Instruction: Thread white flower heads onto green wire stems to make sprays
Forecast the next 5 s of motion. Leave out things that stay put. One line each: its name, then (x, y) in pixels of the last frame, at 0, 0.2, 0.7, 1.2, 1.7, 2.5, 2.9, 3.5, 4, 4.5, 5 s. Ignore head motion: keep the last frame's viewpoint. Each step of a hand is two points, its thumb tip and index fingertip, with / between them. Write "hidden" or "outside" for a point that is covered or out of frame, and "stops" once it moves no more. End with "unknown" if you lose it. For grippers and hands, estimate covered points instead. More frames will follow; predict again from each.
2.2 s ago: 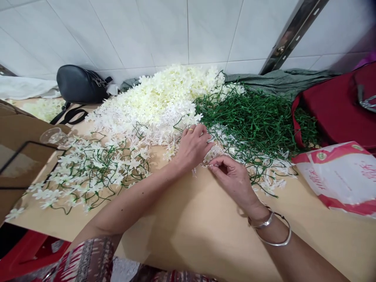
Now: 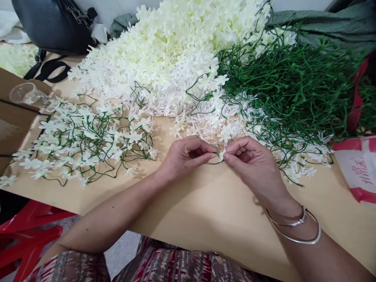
curved green wire stem: (209, 161) (207, 166) (206, 168) (207, 168) (206, 168) (210, 164) (209, 166) (204, 165) (200, 167) (196, 182) (194, 179)
white flower head: (222, 155) (221, 156) (220, 159) (221, 157) (219, 156) (222, 156) (219, 159) (217, 147) (214, 146) (220, 179) (220, 178)
left hand: (219, 155)/(216, 154) (222, 157)/(216, 156) (219, 157)/(216, 157) (218, 156)/(215, 157) (220, 157)/(215, 157) (219, 156)/(216, 155) (217, 156)/(215, 158) (218, 150)/(209, 151) (216, 147)/(206, 148) (219, 166)/(217, 166) (194, 127)/(197, 117)
right hand: (218, 154)/(228, 154) (218, 155)/(227, 155) (217, 157)/(227, 158) (216, 156)/(227, 157) (214, 156)/(226, 158) (218, 156)/(223, 157) (218, 156)/(219, 159) (243, 144)/(232, 146) (241, 144)/(234, 148) (220, 151)/(215, 146) (217, 149)/(213, 146)

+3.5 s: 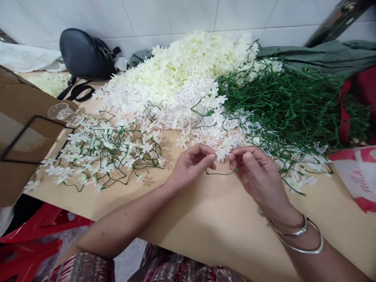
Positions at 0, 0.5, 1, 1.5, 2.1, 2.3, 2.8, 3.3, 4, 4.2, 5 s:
curved green wire stem: (209, 172) (206, 174) (202, 189) stops
white flower head: (220, 156) (218, 155) (225, 187) stops
white flower head: hidden hidden hidden hidden hidden hidden (226, 116) (242, 142) (250, 145) (252, 148) (237, 133)
left hand: (221, 158)/(213, 159) (219, 155)/(211, 157) (223, 174)/(221, 174) (199, 138)/(202, 130) (215, 130)/(218, 124) (216, 127)/(219, 122) (223, 117)/(220, 119) (255, 140)/(240, 141) (259, 145)/(246, 146) (258, 149)/(247, 150) (236, 134)/(229, 135)
right hand: (243, 154)/(234, 155) (241, 153)/(236, 157) (223, 160)/(219, 156) (221, 158)/(218, 156) (240, 148)/(238, 144) (235, 152)/(230, 151) (239, 148)/(239, 141) (238, 148)/(245, 142) (244, 147)/(247, 148) (243, 148)/(246, 151) (252, 145)/(254, 149)

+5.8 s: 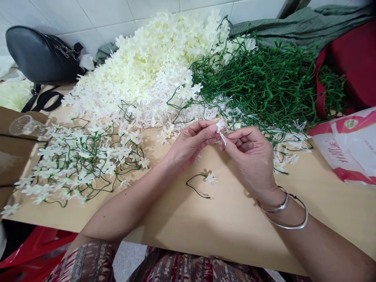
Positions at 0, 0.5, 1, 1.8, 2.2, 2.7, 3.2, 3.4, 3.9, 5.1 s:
curved green wire stem: (187, 183) (187, 183) (187, 183) (187, 183) (198, 191) (189, 176) (183, 174) (184, 174) (186, 181) (185, 185)
white flower head: (210, 179) (210, 179) (210, 179) (210, 179) (210, 179) (194, 190) (191, 179) (192, 178) hidden hidden
white flower head: (220, 126) (225, 135) (224, 136) (226, 137) (224, 138) (218, 151) (201, 168) (200, 167) (198, 172) (198, 167)
left hand: (220, 128)/(215, 129) (227, 134)/(225, 132) (227, 135)/(223, 135) (230, 131)/(225, 123) (201, 195)/(202, 192) (193, 171)/(200, 171) (194, 168)/(193, 171) (195, 170)/(193, 172) (198, 175)/(196, 177) (194, 170)/(193, 172)
right hand: (218, 137)/(228, 140) (219, 138)/(230, 140) (222, 137)/(230, 139) (224, 138)/(230, 139) (220, 138)/(225, 138) (211, 152)/(214, 152) (196, 168)/(199, 169) (195, 169)/(199, 169) (194, 172)/(200, 174) (199, 170)/(197, 160)

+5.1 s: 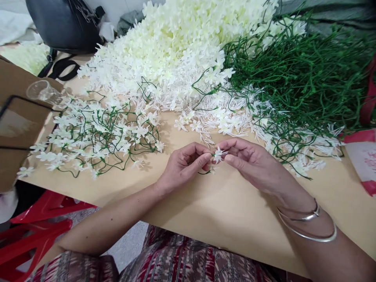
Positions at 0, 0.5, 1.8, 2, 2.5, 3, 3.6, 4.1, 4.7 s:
white flower head: hidden hidden hidden hidden (209, 138) (206, 140) (214, 137) (222, 143) (226, 144)
left hand: (216, 156)/(210, 160) (219, 159)/(214, 165) (174, 139)/(186, 127) (189, 126)/(195, 121) (205, 138)/(206, 136) (209, 140)/(209, 141) (216, 137)/(211, 135) (228, 144)/(223, 142) (223, 148)/(227, 145)
right hand: (220, 158)/(216, 149) (214, 158)/(218, 162) (214, 154)/(213, 154) (215, 154)/(214, 153) (234, 138)/(234, 137) (218, 143)/(214, 146) (232, 139)/(233, 137) (224, 148)/(223, 148) (225, 147)/(222, 150)

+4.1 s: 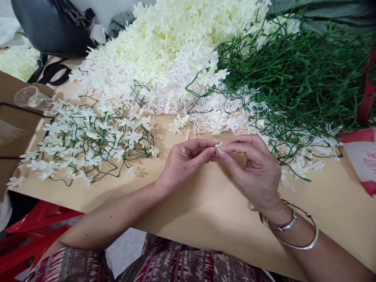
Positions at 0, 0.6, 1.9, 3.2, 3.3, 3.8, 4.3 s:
white flower head: (219, 147) (223, 148) (223, 154) (224, 152) (225, 153) (229, 147) (219, 150)
left hand: (224, 149)/(220, 147) (220, 153)/(224, 149) (216, 157)/(219, 160) (223, 161)/(223, 160) (224, 160)/(223, 155) (190, 130)/(194, 125) (211, 145)/(217, 127)
right hand: (221, 152)/(220, 153) (222, 151)/(219, 155) (224, 159)/(222, 160) (227, 154)/(226, 158) (226, 155)/(226, 158) (228, 151)/(229, 149) (221, 150)/(220, 151)

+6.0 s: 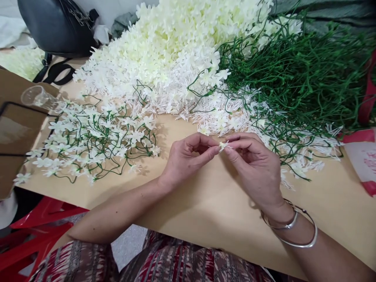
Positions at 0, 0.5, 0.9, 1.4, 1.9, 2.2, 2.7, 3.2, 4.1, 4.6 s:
white flower head: (224, 146) (226, 144) (223, 149) (219, 150) (220, 147) (223, 145) (226, 152) (225, 150) (221, 156) (218, 155)
white flower head: (222, 146) (223, 146) (204, 140) (204, 140) (204, 140) (204, 140) hidden hidden hidden hidden
thin green wire stem: (203, 111) (203, 111) (203, 111) (201, 104) (198, 93) (196, 84) (198, 157) (204, 159) stops
left hand: (224, 148)/(216, 148) (228, 150)/(220, 147) (195, 128)/(191, 127) (197, 124)/(201, 115) (207, 111)/(205, 111) (205, 94)/(203, 94) (214, 146)/(211, 148) (218, 150)/(217, 152) (220, 153)/(216, 158) (221, 153)/(214, 158)
right hand: (224, 148)/(225, 150) (227, 148)/(229, 150) (224, 150)/(227, 151) (220, 151)/(223, 152) (222, 148)/(223, 150) (224, 146)/(226, 147) (224, 150)/(225, 151) (223, 148)/(224, 150) (219, 155)/(220, 155) (216, 153)/(219, 155)

